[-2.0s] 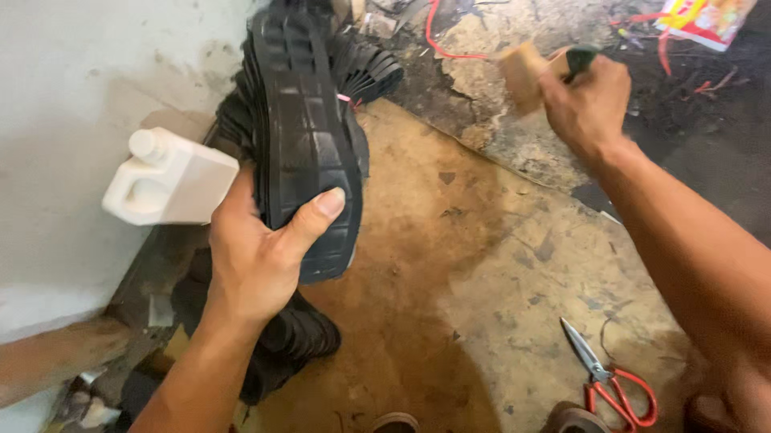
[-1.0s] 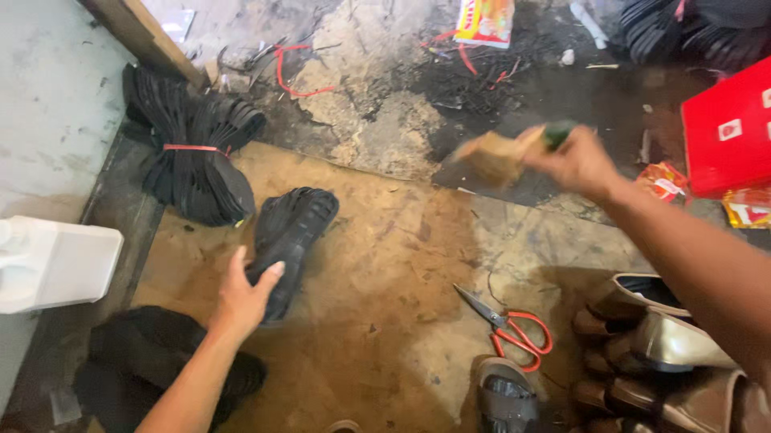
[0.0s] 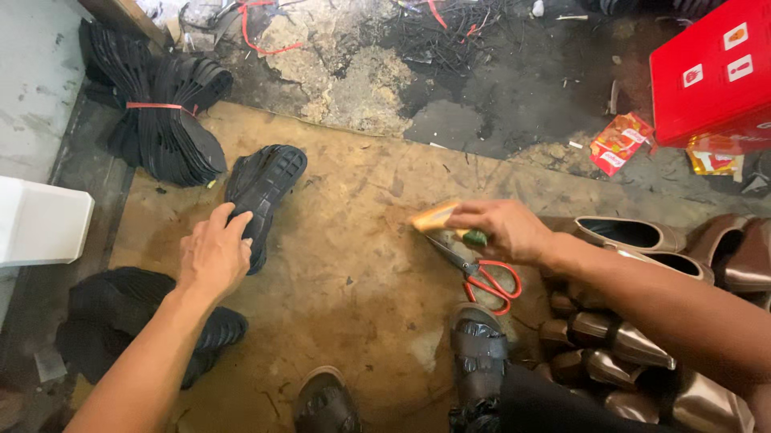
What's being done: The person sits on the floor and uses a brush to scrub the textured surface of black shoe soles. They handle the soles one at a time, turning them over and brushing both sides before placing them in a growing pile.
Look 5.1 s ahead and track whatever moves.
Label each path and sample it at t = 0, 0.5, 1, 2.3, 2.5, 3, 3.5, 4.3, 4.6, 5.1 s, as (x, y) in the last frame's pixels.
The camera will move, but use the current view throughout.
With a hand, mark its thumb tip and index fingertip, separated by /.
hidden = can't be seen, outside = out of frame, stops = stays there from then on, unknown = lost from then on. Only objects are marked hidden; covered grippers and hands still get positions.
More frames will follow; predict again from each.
wooden brush with green-tipped handle: (448, 224) (458, 238) (419, 357) (439, 200) (435, 249) (443, 267) (487, 181) (512, 156) (404, 256) (409, 164)
left hand: (247, 244)/(247, 214) (271, 265)/(246, 213) (275, 276)/(248, 205) (267, 273)/(246, 203) stops
right hand: (460, 237)/(447, 222) (466, 246)/(470, 237) (430, 342)/(420, 330) (451, 221)/(442, 206) (457, 251)/(442, 235) (462, 259)/(456, 251) (500, 192)/(493, 178) (511, 165)/(511, 156) (424, 257)/(412, 247) (418, 173)/(414, 170)

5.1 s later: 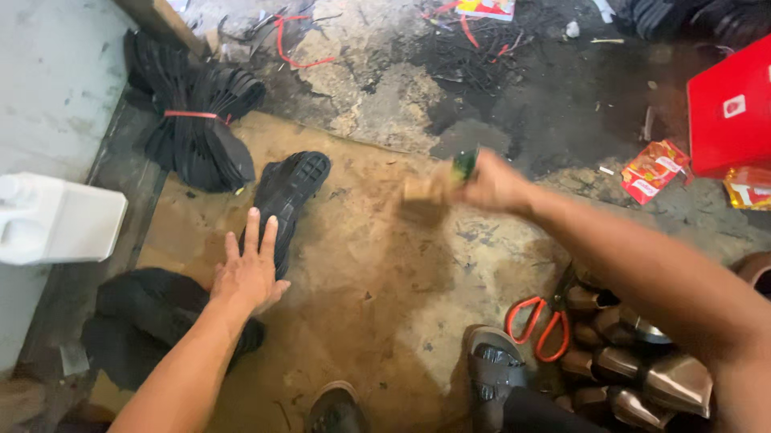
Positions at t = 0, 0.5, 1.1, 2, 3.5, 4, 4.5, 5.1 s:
wooden brush with green-tipped handle: (438, 188) (413, 276) (402, 276) (400, 313) (414, 299) (414, 300) (413, 324) (459, 235)
stack of black shoe soles: (289, 200) (289, 200) (289, 200) (268, 157) (351, 193) (348, 202) (344, 209) (344, 209)
black shoe sole: hidden hidden hidden hidden (350, 265) (350, 265) (350, 265) (387, 267)
left hand: (285, 287)/(270, 217) (286, 285)/(272, 220) (278, 285)/(257, 237) (268, 147)/(229, 100) (331, 198)/(319, 174) (340, 215)/(325, 214) (317, 284)/(291, 268) (375, 335)/(372, 306)
right hand: (447, 197)/(442, 195) (413, 289)/(407, 274) (409, 292)/(413, 278) (415, 327)/(398, 309) (415, 319)/(411, 309) (416, 318)/(412, 307) (422, 338)/(419, 320) (442, 251)/(444, 236)

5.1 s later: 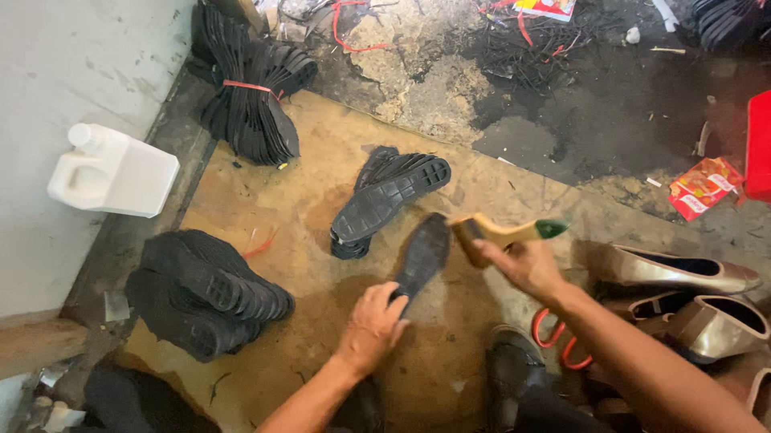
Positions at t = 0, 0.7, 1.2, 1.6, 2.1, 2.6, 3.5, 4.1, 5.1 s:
wooden brush with green-tipped handle: (500, 235) (441, 254) (432, 323) (441, 305) (434, 333) (439, 344) (440, 364) (456, 250) (427, 373)
black shoe sole: (420, 260) (426, 268) (431, 262) (440, 259) (438, 267) (439, 264) (493, 229) (429, 273) (437, 260)
left hand: (404, 326)/(404, 296) (407, 364)/(413, 327) (381, 316)/(382, 307) (380, 312)/(388, 302) (379, 312)/(389, 301) (379, 308)/(390, 300) (411, 293)/(418, 273) (399, 346)/(401, 326) (413, 321)/(411, 291)
right hand: (481, 249)/(483, 235) (457, 258)/(460, 248) (436, 327)/(438, 313) (432, 323)/(444, 321) (438, 335)/(432, 318) (442, 368)/(439, 355) (443, 390)/(445, 377) (451, 266)/(451, 254) (434, 394)/(443, 375)

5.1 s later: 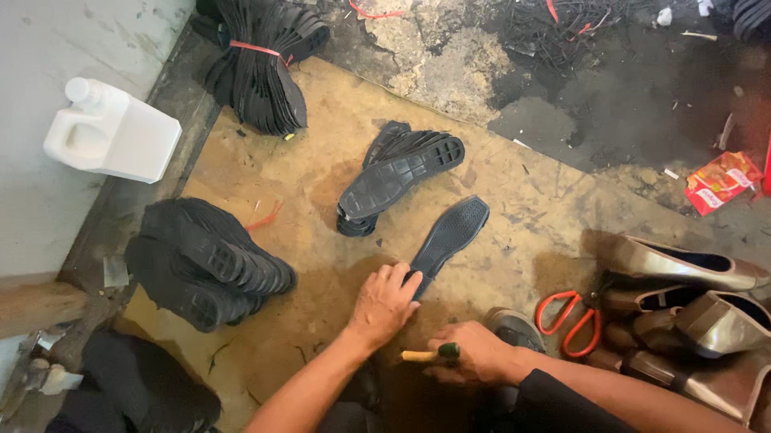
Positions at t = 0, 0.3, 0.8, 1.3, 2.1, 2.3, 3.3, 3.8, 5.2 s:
wooden brush with green-tipped handle: (428, 355) (443, 317) (449, 252) (457, 264) (559, 203) (469, 248) (558, 195) (502, 219) (472, 272)
black shoe sole: (446, 243) (424, 249) (424, 262) (425, 264) (310, 209) stops
black shoe sole: (400, 177) (400, 177) (400, 177) (400, 177) (400, 177) (400, 177) (415, 295) (414, 270) (444, 256)
left hand: (416, 303)/(416, 273) (385, 295)/(390, 282) (390, 303)/(396, 292) (384, 305)/(391, 297) (323, 261)/(284, 231) (350, 251)/(329, 216) (460, 247)/(481, 217) (383, 342)/(400, 313) (399, 310)/(392, 296)
right hand: (434, 376)/(445, 358) (427, 342)/(428, 327) (456, 255)/(443, 241) (466, 258)/(467, 244) (528, 205)/(532, 206) (463, 272)/(461, 260) (540, 197)/(547, 193) (494, 239)/(489, 226) (456, 291)/(464, 288)

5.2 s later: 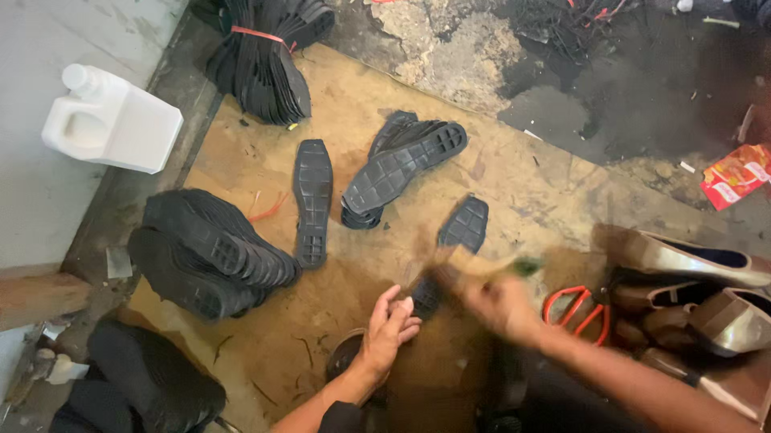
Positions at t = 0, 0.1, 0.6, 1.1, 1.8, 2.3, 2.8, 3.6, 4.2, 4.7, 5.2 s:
wooden brush with green-tipped handle: (479, 267) (444, 320) (446, 309) (474, 285) (448, 319) (443, 328) (510, 196) (551, 193) (574, 202) (492, 219) (517, 183)
black shoe sole: (451, 250) (450, 254) (455, 246) (454, 245) (453, 250) (455, 249) (451, 253) (450, 247) (484, 201) (443, 236) (440, 238)
left hand: (404, 305)/(397, 290) (399, 303)/(398, 290) (396, 300)/(400, 287) (394, 297)/(400, 285) (392, 296)/(399, 285) (387, 294)/(396, 283) (416, 351)/(415, 337) (422, 320)/(425, 279) (428, 285)/(433, 258) (421, 333)/(426, 294) (419, 308)/(404, 277)
right hand: (463, 286)/(471, 283) (451, 323)/(452, 316) (453, 332)/(467, 326) (460, 324)/(462, 310) (455, 336)/(474, 337) (455, 345)/(450, 331) (496, 216)/(502, 216) (525, 200)/(537, 199) (538, 205)/(554, 229) (472, 241)/(476, 223) (481, 208)/(502, 226)

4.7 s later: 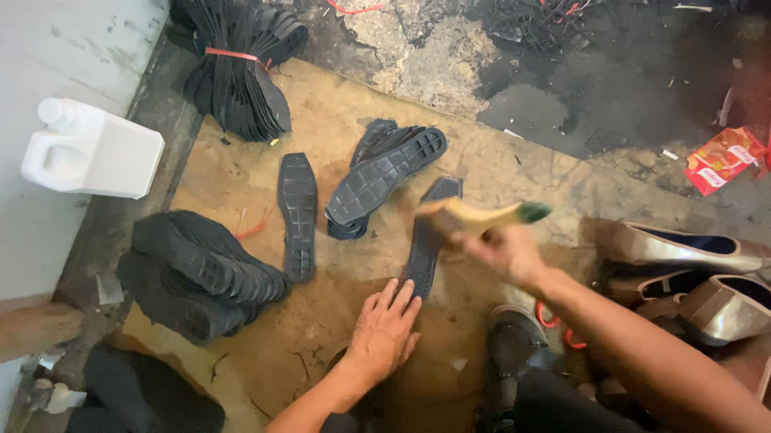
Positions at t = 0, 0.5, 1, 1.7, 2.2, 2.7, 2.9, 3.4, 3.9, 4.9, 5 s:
wooden brush with green-tipped handle: (476, 218) (499, 180) (436, 332) (460, 312) (517, 175) (546, 160) (552, 184) (551, 187) (445, 289) (538, 198) (536, 198)
black shoe sole: (430, 238) (426, 240) (430, 238) (421, 253) (426, 262) (424, 262) (382, 268) (292, 210) (288, 200) stops
black shoe sole: (385, 176) (385, 176) (385, 176) (385, 176) (385, 176) (385, 176) (385, 176) (385, 176) (385, 176) (397, 195) (397, 195)
left hand: (415, 336)/(417, 297) (410, 311)/(395, 281) (398, 289)/(394, 271) (376, 289)/(385, 274) (389, 308)/(392, 295) (382, 310)/(387, 291) (343, 296)/(348, 271) (316, 274)/(289, 248) (348, 240)/(330, 204) (364, 241)/(353, 200) (365, 244)/(353, 197)
right hand: (457, 242)/(461, 223) (466, 208)/(489, 224) (447, 347)/(452, 341) (453, 338)/(447, 328) (487, 200)/(491, 199) (514, 175)/(522, 178) (520, 187)/(530, 190) (519, 193)/(527, 196) (444, 306)/(438, 294) (511, 205)/(525, 207) (510, 207)/(522, 207)

